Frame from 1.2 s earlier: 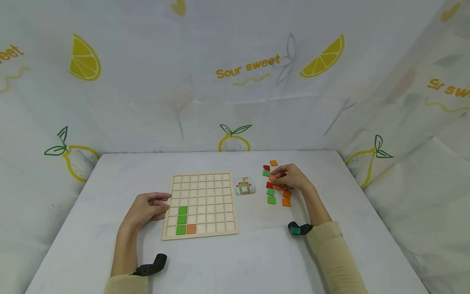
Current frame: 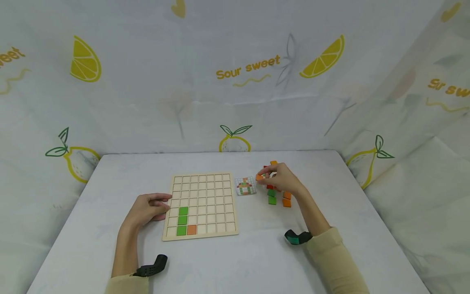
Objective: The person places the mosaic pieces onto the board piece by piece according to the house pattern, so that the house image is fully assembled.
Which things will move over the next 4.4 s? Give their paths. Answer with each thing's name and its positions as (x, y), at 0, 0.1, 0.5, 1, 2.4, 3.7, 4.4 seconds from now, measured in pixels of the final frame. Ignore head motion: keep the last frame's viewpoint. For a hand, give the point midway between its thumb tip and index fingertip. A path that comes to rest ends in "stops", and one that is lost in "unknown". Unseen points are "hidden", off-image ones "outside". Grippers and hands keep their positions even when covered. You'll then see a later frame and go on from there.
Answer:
orange square tile: (259, 178) (256, 178) (240, 187) (218, 203) (200, 229) stops
right hand: (264, 181) (261, 182) (245, 191) (223, 208) (207, 231) (232, 211) (272, 178)

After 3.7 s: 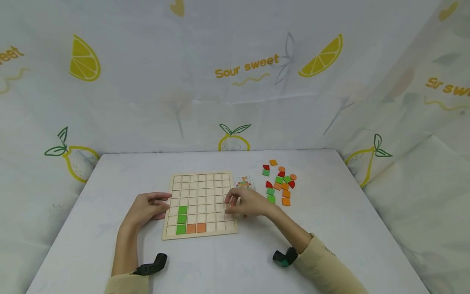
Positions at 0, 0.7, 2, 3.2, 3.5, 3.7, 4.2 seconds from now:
green square tile: (266, 172) (266, 172) (263, 174) (214, 200) (212, 206) stops
right hand: (232, 210) (272, 177) (270, 177) (221, 202) (219, 209) stops

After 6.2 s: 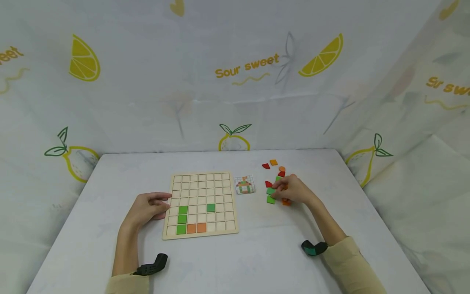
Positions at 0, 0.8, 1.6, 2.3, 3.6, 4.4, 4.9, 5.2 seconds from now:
green square tile: (270, 191) (271, 190) (270, 189) (248, 192) (211, 218) stops
right hand: (279, 194) (278, 193) (278, 192) (255, 196) (219, 220) (238, 201) (264, 194) (273, 199)

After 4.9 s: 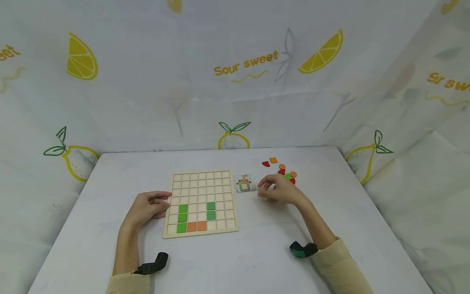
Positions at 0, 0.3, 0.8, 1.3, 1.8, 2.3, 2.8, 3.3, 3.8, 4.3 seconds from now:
lime green square tile: (270, 198) (270, 198) (271, 198) (268, 198) (245, 204) (222, 217) (211, 226) stops
right hand: (265, 192) (273, 197) (278, 201) (275, 201) (253, 209) (228, 221) (218, 229) (220, 227) (230, 218) (253, 194)

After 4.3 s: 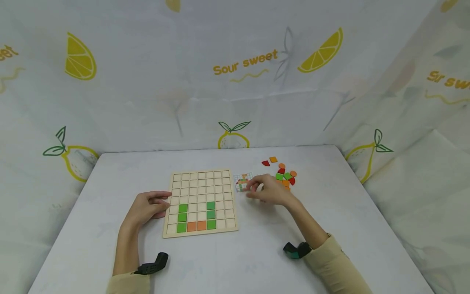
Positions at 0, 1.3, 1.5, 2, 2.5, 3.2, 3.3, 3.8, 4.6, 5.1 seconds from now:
lime green square tile: (279, 176) (279, 177) (279, 177) (280, 177) (275, 175) (254, 175) (254, 175) (258, 174) (269, 173) (274, 174)
right hand: (253, 194) (287, 179) (286, 179) (286, 180) (280, 178) (260, 178) (260, 178) (264, 178) (275, 176) (281, 178)

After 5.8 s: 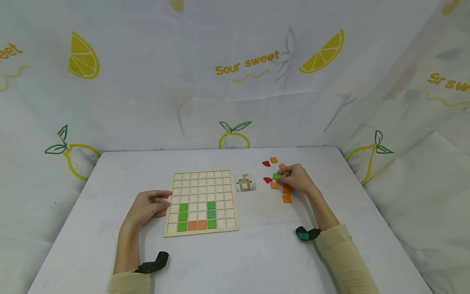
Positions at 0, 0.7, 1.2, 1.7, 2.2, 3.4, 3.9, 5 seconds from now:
orange square tile: (274, 159) (274, 159) (273, 161) (273, 160) (248, 161) (185, 197) stops
right hand: (284, 179) (282, 161) (281, 162) (279, 162) (254, 163) (191, 199) (191, 201) (210, 187)

